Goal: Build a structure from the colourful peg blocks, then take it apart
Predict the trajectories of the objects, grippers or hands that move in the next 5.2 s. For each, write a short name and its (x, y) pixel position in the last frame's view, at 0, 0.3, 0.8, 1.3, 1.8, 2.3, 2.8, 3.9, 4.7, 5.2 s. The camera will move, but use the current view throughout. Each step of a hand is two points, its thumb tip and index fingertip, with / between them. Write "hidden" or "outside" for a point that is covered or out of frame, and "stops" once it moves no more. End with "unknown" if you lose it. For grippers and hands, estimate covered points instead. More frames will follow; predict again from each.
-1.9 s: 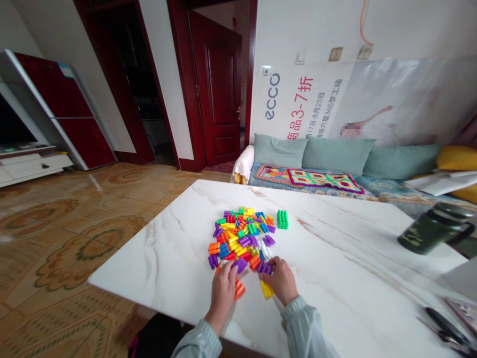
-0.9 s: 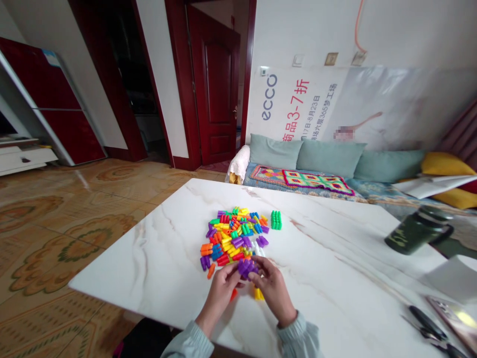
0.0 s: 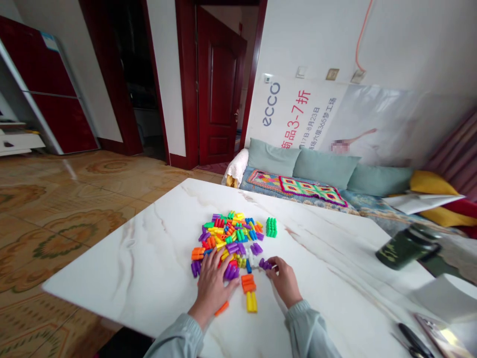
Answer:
purple peg block: (265, 265) (284, 248) (280, 226) stops
purple peg block: (232, 271) (232, 271) (232, 271) (232, 271) (232, 271) (232, 271) (232, 271) (285, 239) (282, 228) (281, 229)
right hand: (269, 271)/(265, 264) (286, 248)/(286, 244) (284, 226)/(284, 224) (284, 227)/(283, 224) (283, 229)/(285, 225) (256, 272)/(253, 269) (239, 264)/(235, 262) (285, 241)/(286, 241) (283, 231)/(283, 229) (285, 231)/(287, 230)

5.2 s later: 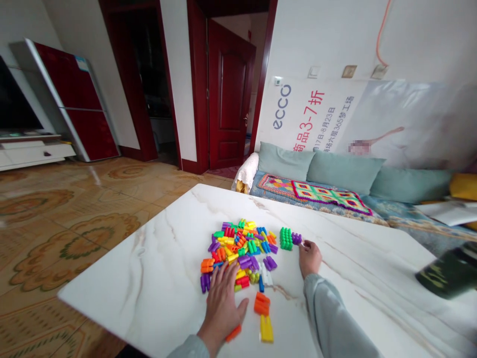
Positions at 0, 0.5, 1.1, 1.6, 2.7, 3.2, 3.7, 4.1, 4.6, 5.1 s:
purple peg block: hidden hidden hidden hidden (237, 241) (251, 278) (273, 269) (303, 254) (300, 245) (299, 246)
left hand: (240, 298)/(239, 265) (241, 299)/(241, 269) (239, 289)/(241, 273) (221, 240)/(225, 232) (239, 244)/(235, 239) (244, 281)/(247, 272) (238, 285)/(240, 259) stops
right hand: (302, 243)/(303, 242) (264, 262)/(261, 261) (252, 284)/(250, 274) (255, 284)/(251, 275) (254, 279)/(255, 273) (257, 282)/(256, 276) (278, 274)/(278, 272) (305, 254)/(305, 254) (302, 248)/(301, 244) (302, 248)/(302, 245)

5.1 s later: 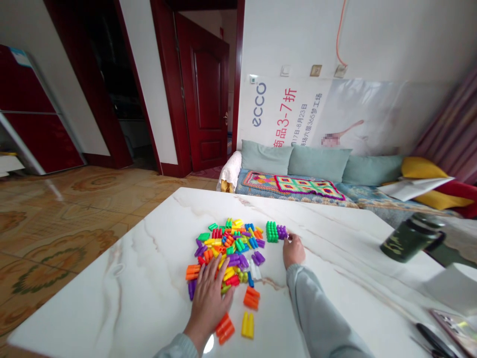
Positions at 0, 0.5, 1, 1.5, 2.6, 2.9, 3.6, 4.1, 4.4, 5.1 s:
purple peg block: (258, 258) (258, 258) (264, 258) (244, 257) (247, 258) (262, 260) (260, 264) stops
purple peg block: hidden (200, 250) (200, 250) (200, 250) (200, 250) (200, 250) (201, 247) (206, 241) (206, 256) hidden
left hand: (228, 284)/(228, 258) (228, 285)/(228, 258) (229, 285)/(225, 258) (228, 284)/(225, 260) (228, 285)/(225, 260) (230, 285)/(226, 261) (202, 253)/(203, 243) (214, 248)/(213, 244) (216, 261)/(219, 250) (201, 288)/(209, 273)
right hand: (287, 238)/(287, 235) (263, 251)/(263, 249) (260, 257)/(260, 253) (244, 264)/(241, 252) (246, 265)/(247, 255) (258, 267)/(261, 256) (258, 270)/(259, 258) stops

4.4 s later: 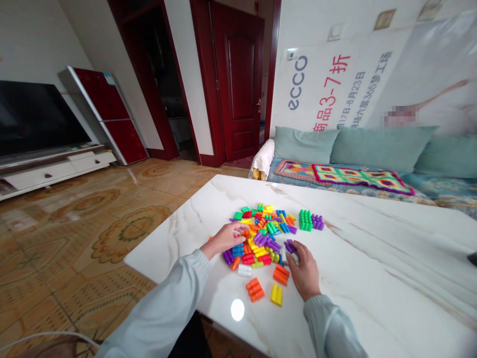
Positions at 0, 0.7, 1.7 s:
purple peg block: (228, 257) (234, 255) (259, 249)
purple peg block: (240, 232) hidden (267, 243)
left hand: (248, 236)/(251, 228) (235, 257)/(242, 247) (255, 236)/(263, 238)

